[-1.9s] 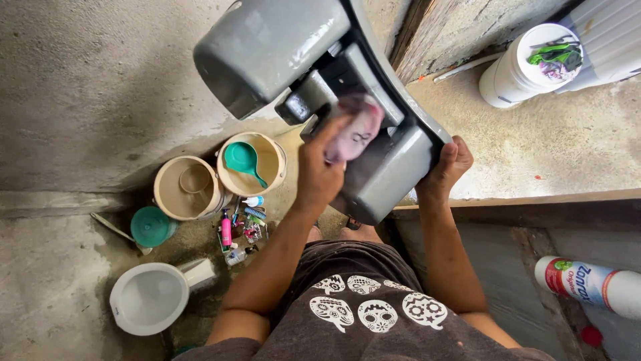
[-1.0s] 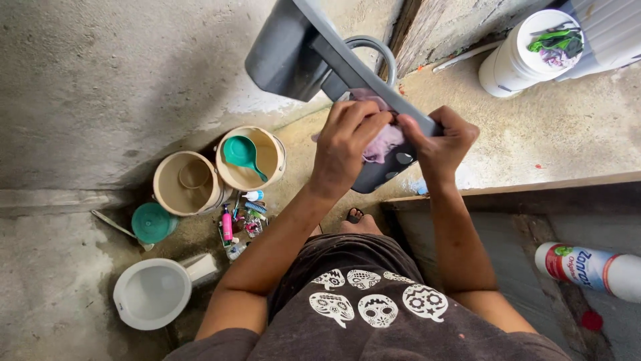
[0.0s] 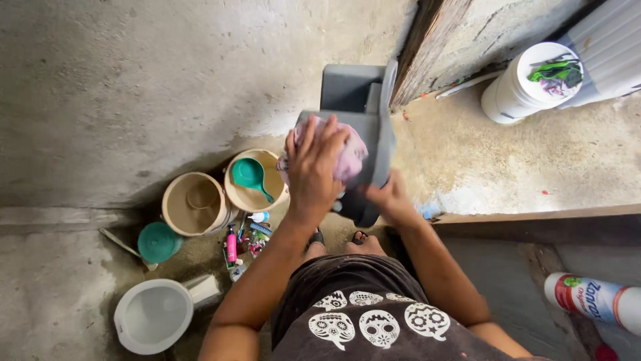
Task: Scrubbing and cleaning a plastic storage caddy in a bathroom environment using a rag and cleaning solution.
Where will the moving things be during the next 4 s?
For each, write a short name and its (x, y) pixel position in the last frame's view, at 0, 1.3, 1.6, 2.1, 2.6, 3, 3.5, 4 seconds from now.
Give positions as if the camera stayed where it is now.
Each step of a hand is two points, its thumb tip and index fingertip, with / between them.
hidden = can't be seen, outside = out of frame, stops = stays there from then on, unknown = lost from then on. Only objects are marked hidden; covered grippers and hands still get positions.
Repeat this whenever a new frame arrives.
gray plastic storage caddy: (359, 135) (315, 104) (340, 134) (336, 151) (347, 146) (308, 131) (321, 150) (315, 168)
pink patterned rag: (339, 150) (263, 138) (272, 132) (323, 143) (338, 140) (369, 127) (365, 139) (352, 143)
left hand: (336, 156)/(343, 124) (271, 141)/(256, 113) (271, 136)/(271, 111) (325, 140)/(329, 134) (329, 125)/(333, 112) (355, 125)/(357, 112) (352, 134)/(371, 124) (349, 142)/(360, 145)
right hand: (362, 189)/(359, 170) (342, 208)/(327, 192) (357, 197)/(351, 187) (407, 179)/(420, 162) (364, 194)/(371, 160) (354, 186)/(362, 151) (371, 176)/(369, 154) (371, 181)/(365, 164)

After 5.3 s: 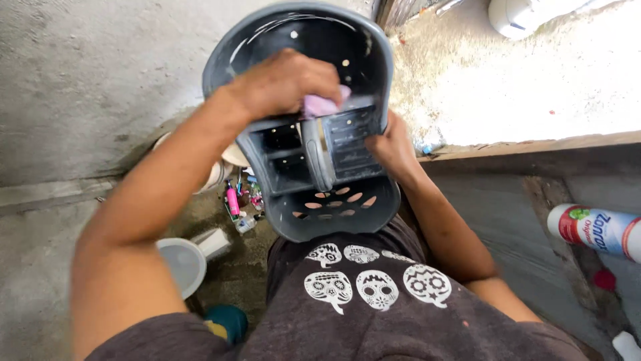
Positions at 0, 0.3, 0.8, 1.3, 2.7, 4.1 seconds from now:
gray plastic storage caddy: (311, 128) (306, 127) (303, 131) (308, 120) (317, 124) (299, 118)
pink patterned rag: (324, 102) (340, 106) (342, 111) (283, 105) (323, 98) (318, 168)
left hand: (318, 105)/(339, 108) (339, 102)/(350, 104) (341, 101)/(349, 105) (275, 109)/(277, 85) (315, 94)/(324, 85) (307, 151)/(306, 152)
right hand: (369, 146)/(359, 122) (365, 142)/(359, 123) (361, 140)/(358, 122) (373, 142)/(368, 115) (370, 140)/(361, 108) (335, 156)/(344, 130)

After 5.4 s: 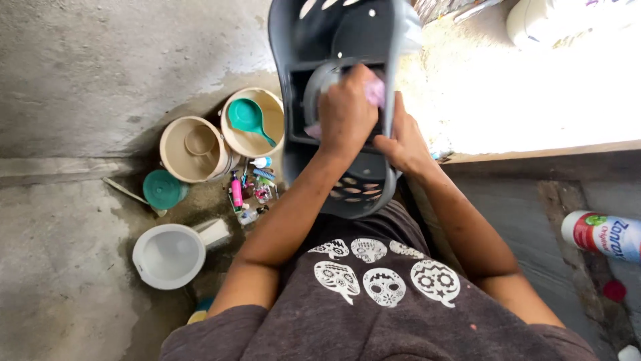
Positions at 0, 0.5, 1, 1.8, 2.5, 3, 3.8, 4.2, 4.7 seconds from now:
gray plastic storage caddy: (340, 95) (355, 91) (387, 70) (422, 45) (426, 53) (322, 91) (313, 124) (305, 139) (317, 115)
pink patterned rag: (371, 92) (314, 51) (304, 122) (307, 122) (309, 107) (269, 15) (356, 65) (390, 85) (377, 21)
left hand: (362, 92)/(364, 81) (313, 60)/(326, 29) (293, 138)/(290, 107) (289, 134)/(294, 129) (322, 118)/(310, 112) (251, 32)/(263, 19) unknown
right hand: (379, 140)/(386, 103) (397, 134)/(399, 87) (416, 134)/(421, 97) (452, 86)/(464, 69) (407, 110)/(404, 106) (387, 93)/(407, 45) (377, 108)/(381, 108) (369, 128)/(375, 126) (382, 117)/(387, 113)

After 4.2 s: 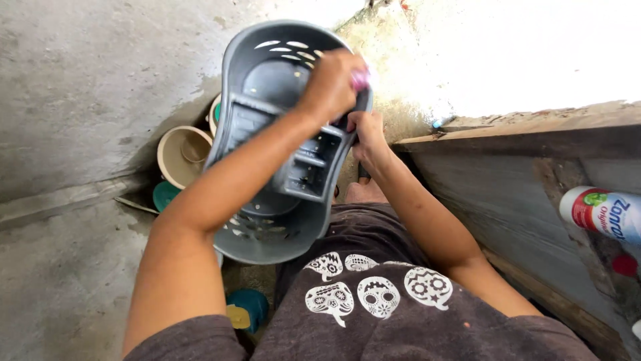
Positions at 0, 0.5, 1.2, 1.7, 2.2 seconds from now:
gray plastic storage caddy: (285, 145) (291, 121) (292, 138) (300, 127) (352, 145)
pink patterned rag: (361, 78) (333, 12) (336, 38) (344, 14) (211, 41)
left hand: (348, 74)/(359, 65) (332, 22)/(332, 14) (333, 36)/(340, 25) (335, 13)/(330, 15) (215, 11)/(208, 10)
right hand: (350, 122)/(356, 120) (360, 111)/(364, 107) (363, 106)/(370, 107) (371, 94)/(377, 96) (374, 74)/(378, 76)

